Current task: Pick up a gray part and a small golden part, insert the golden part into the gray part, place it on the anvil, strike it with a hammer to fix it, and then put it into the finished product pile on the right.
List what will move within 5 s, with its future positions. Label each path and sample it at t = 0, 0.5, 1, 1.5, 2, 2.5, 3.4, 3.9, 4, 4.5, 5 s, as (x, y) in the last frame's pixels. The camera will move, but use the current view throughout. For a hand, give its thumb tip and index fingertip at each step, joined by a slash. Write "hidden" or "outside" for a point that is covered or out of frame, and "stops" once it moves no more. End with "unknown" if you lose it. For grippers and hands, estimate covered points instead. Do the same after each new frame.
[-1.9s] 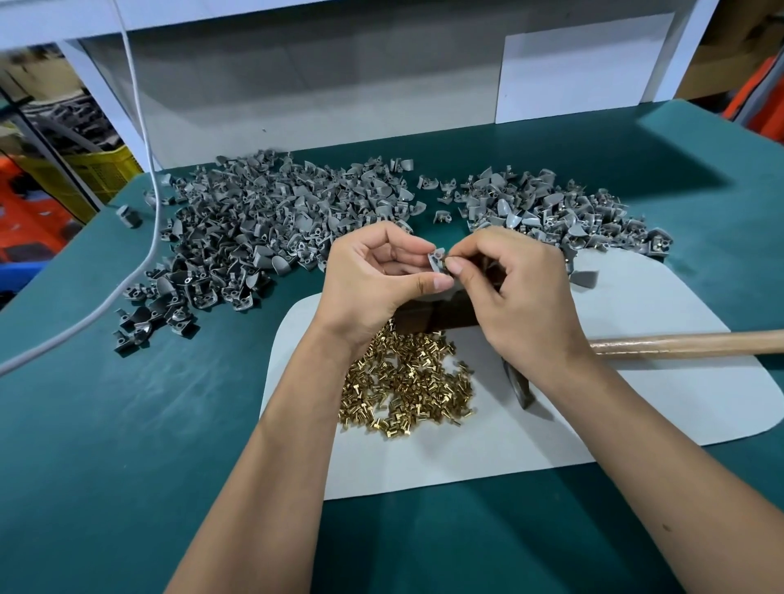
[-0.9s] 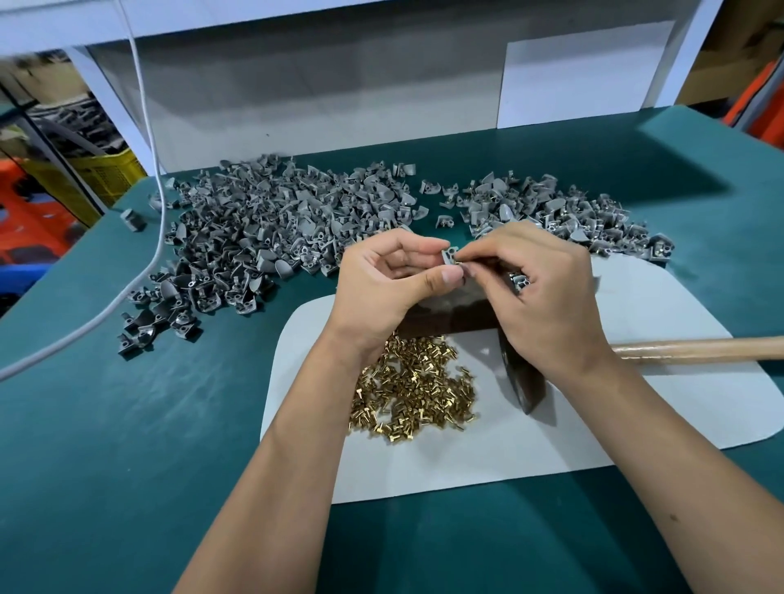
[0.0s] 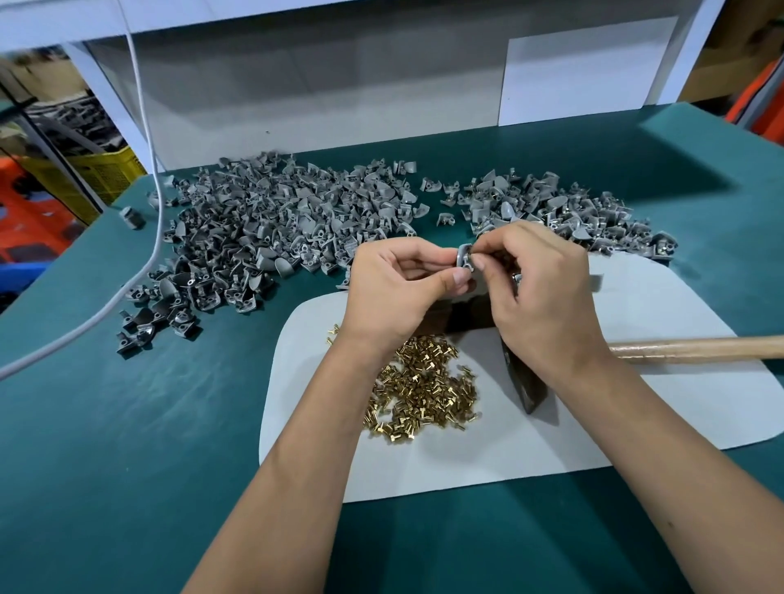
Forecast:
hammer with wooden handle: (523, 374) (523, 374) (521, 360) (519, 274) (495, 193) (472, 234) (474, 231) (494, 178) (475, 231) (527, 373) (512, 359)
small gray part: (464, 257) (466, 259) (449, 260) (456, 277) (457, 278) (453, 280) (455, 280) (456, 277) (456, 278) (455, 276) (462, 276)
small golden rivet: (468, 262) (464, 267) (460, 272) (456, 277) (456, 277) hidden hidden hidden hidden hidden hidden
left hand: (465, 282)/(460, 263) (472, 286)/(459, 266) (444, 263)/(444, 257) (442, 277)/(436, 263) (447, 283)/(444, 280) (447, 285)/(445, 279) (445, 281)/(442, 277) (445, 281)/(442, 275) (445, 283)/(442, 277) (441, 276)/(447, 274) (444, 277)/(450, 278)
right hand: (484, 252)/(480, 252) (483, 257)/(479, 255) (524, 347)/(531, 332) (531, 278)/(548, 303) (501, 207)/(503, 215) (476, 243)/(490, 253) (477, 236)/(493, 251) (486, 202)/(497, 206) (475, 236)/(484, 244) (540, 372)/(524, 353) (464, 287)/(461, 258)

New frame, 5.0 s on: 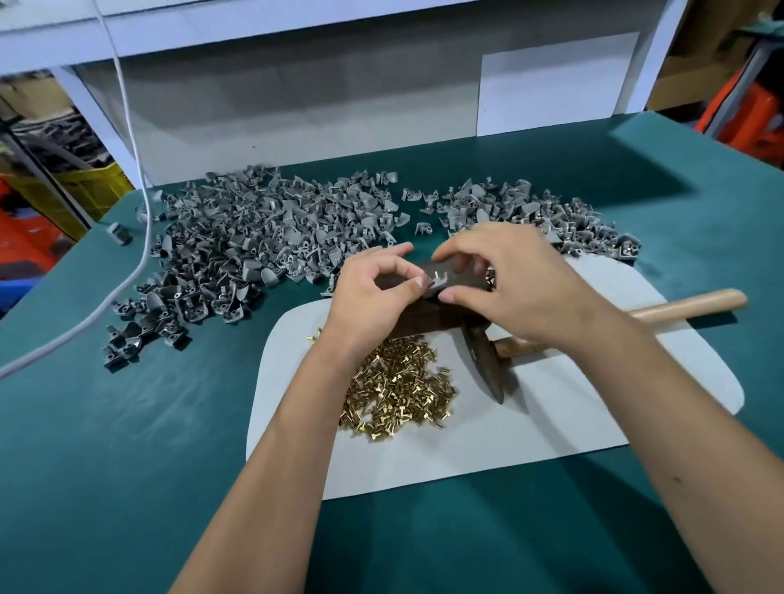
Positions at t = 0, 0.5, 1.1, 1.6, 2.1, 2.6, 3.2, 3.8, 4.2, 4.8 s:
small gray part: (437, 280) (491, 246) hidden hidden hidden hidden hidden hidden hidden hidden
small gray part: hidden hidden (327, 279) (315, 278) (317, 284) (330, 262) (381, 253) (431, 256) (436, 252) (439, 255)
left hand: (421, 282)/(426, 283) (342, 267)/(354, 263) (308, 294)/(330, 282) (316, 288)/(307, 277) (311, 295)/(318, 259) (337, 272)/(337, 267) (377, 250)/(380, 241) (423, 267)/(426, 252) (432, 266)/(429, 259) (436, 271)/(431, 266)
right hand: (438, 291)/(435, 264) (492, 241)/(491, 234) (323, 395)/(313, 378) (302, 419)/(305, 428) (331, 393)/(338, 384) (348, 364)/(365, 353) (402, 298)/(394, 282) (452, 251)/(443, 241) (452, 250)/(444, 240) (450, 256)/(443, 255)

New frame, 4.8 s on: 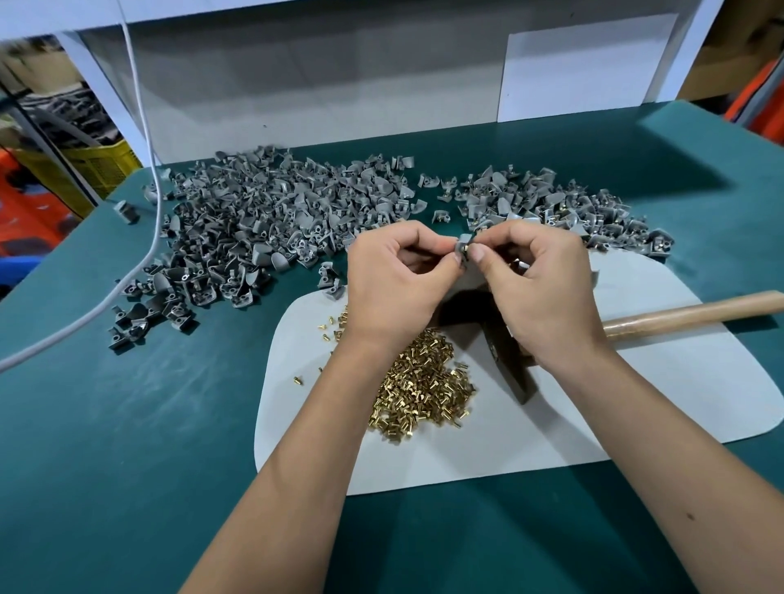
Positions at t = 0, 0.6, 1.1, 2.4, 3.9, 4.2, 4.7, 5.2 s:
hammer with wooden handle: (510, 360) (510, 360) (510, 360) (510, 360) (454, 224) (446, 229) (466, 178) (461, 219)
small gray part: (463, 245) (458, 245) (455, 244) (455, 259) (440, 274) stops
small golden rivet: (466, 250) (460, 249) (463, 248) (460, 261) hidden hidden (443, 271) (442, 271)
left hand: (458, 261)/(454, 256) (453, 260)/(447, 246) (451, 251)/(461, 246) (461, 288)/(450, 255) (433, 279)/(431, 275) stops
right hand: (474, 246)/(467, 245) (477, 248)/(468, 247) (473, 244)/(472, 238) (472, 262)/(468, 262) (458, 231)/(473, 252) (451, 233)/(466, 247) (467, 203)/(478, 212) (472, 215)/(491, 234)

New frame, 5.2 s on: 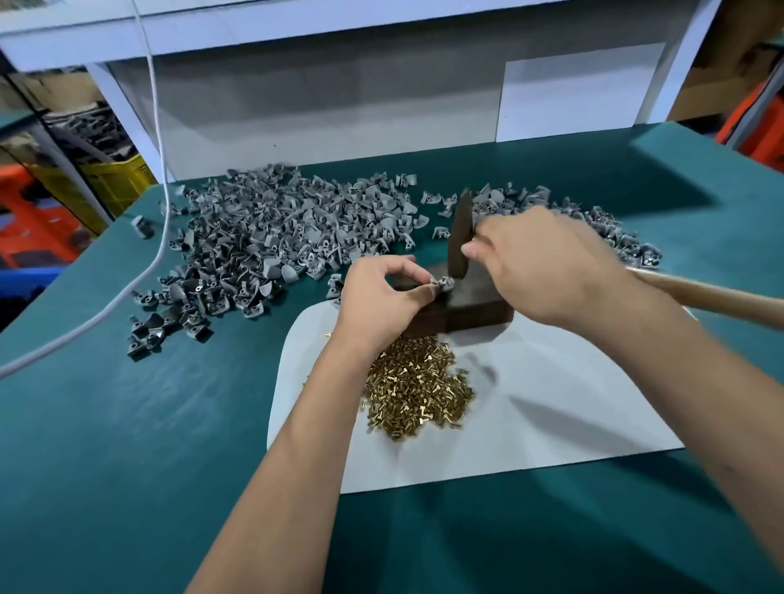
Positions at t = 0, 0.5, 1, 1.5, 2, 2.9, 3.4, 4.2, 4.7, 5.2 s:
hammer with wooden handle: (461, 235) (448, 243) (514, 368) (507, 376) stops
small gray part: (443, 284) (442, 286) (444, 282) (455, 283) (518, 257) hidden hidden hidden hidden hidden
small gray part: hidden hidden hidden hidden hidden (317, 270) (279, 260) (407, 261) (433, 275) (425, 260)
left hand: (436, 288)/(433, 284) (435, 289)/(433, 288) (431, 282)/(436, 283) (439, 283)/(444, 285) (387, 251)/(392, 267) (326, 280)/(314, 276) (297, 272)/(281, 263) (398, 282)/(384, 293) (435, 287)/(435, 270) (415, 267)/(419, 271)
right hand: (471, 231)/(488, 249) (451, 243)/(464, 257) (534, 379)/(521, 356) (470, 297)/(465, 269) (510, 259)/(515, 243) (332, 389)/(328, 366) (301, 374)/(297, 378) (434, 273)/(434, 257) (444, 261)/(448, 258) (458, 260)/(445, 245)

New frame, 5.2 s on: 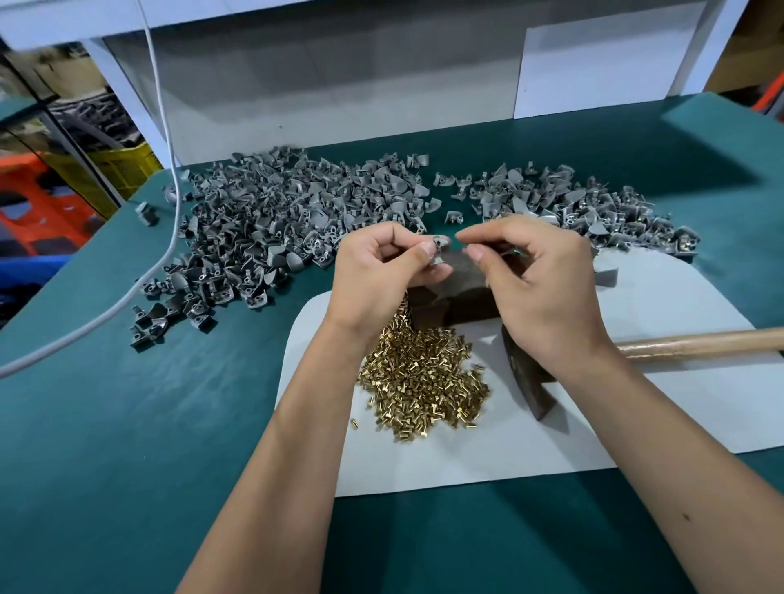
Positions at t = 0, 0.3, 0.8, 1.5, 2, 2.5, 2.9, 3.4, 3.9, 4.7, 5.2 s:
hammer with wooden handle: (527, 377) (527, 377) (527, 377) (527, 377) (527, 377) (527, 377) (527, 377) (527, 377) (527, 366) (489, 182) (475, 216)
small gray part: (437, 246) (449, 257) (458, 255) (467, 253) (459, 255) (472, 248) (476, 257) (468, 262) (461, 271) stops
small golden rivet: hidden (454, 259) (463, 258) (463, 250) (463, 245) hidden hidden hidden hidden (458, 271) (458, 270)
left hand: (427, 253)/(431, 257) (442, 262)/(445, 269) (449, 277)/(452, 265) (462, 272)/(458, 261) (447, 257)/(454, 244) (465, 268)/(467, 246) (465, 268)/(475, 254) (470, 272)/(469, 259) (455, 267)/(457, 261) (444, 275)/(446, 271) (446, 275)/(447, 272)
right hand: (474, 245)/(460, 229) (460, 258)/(475, 225) (469, 259)/(484, 235) (481, 255)/(490, 245) (478, 247)/(472, 239) (490, 244)/(485, 245) (491, 251)/(484, 251) (485, 252)/(476, 256) (557, 386)/(566, 354) (491, 199)/(504, 230) (483, 216)/(508, 241)

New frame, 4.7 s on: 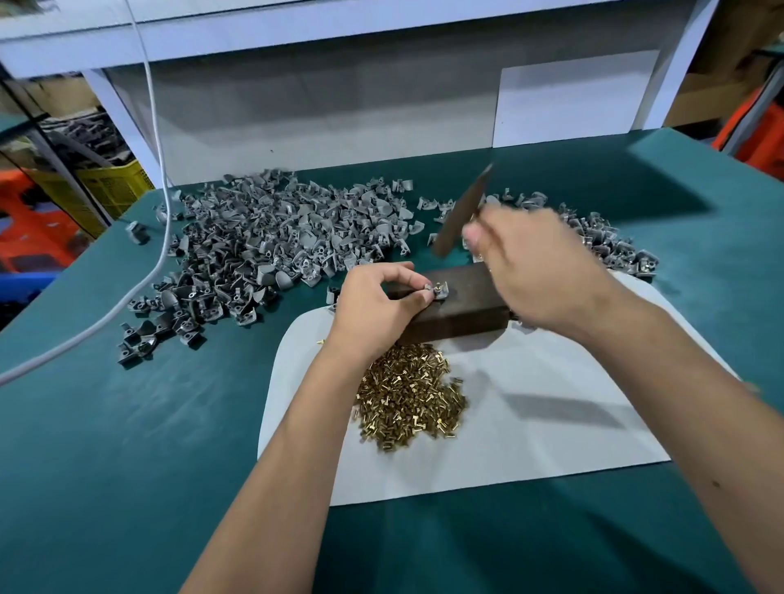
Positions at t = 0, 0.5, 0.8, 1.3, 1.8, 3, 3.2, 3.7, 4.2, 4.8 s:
hammer with wooden handle: (462, 212) (451, 242) (446, 249) (446, 242) (448, 249) (491, 370) stops
small gray part: (439, 291) (439, 291) (432, 291) (438, 292) (435, 292) (461, 275) (519, 252) hidden hidden hidden
left hand: (426, 294)/(428, 290) (428, 295)/(428, 291) (428, 295)/(428, 291) (427, 295)/(427, 292) (429, 296)/(428, 292) (417, 260)/(422, 270) (364, 270)/(369, 262) (324, 287)/(351, 268) (270, 302)/(288, 286) (326, 283)/(317, 262)
right hand: (466, 226)/(478, 254) (459, 241)/(482, 264) (452, 247)/(471, 266) (455, 247)/(469, 261) (455, 253)/(480, 275) (468, 271)/(466, 267) (516, 254)/(516, 239) (358, 381)/(359, 374) (311, 391)/(300, 381) (348, 363)/(341, 367)

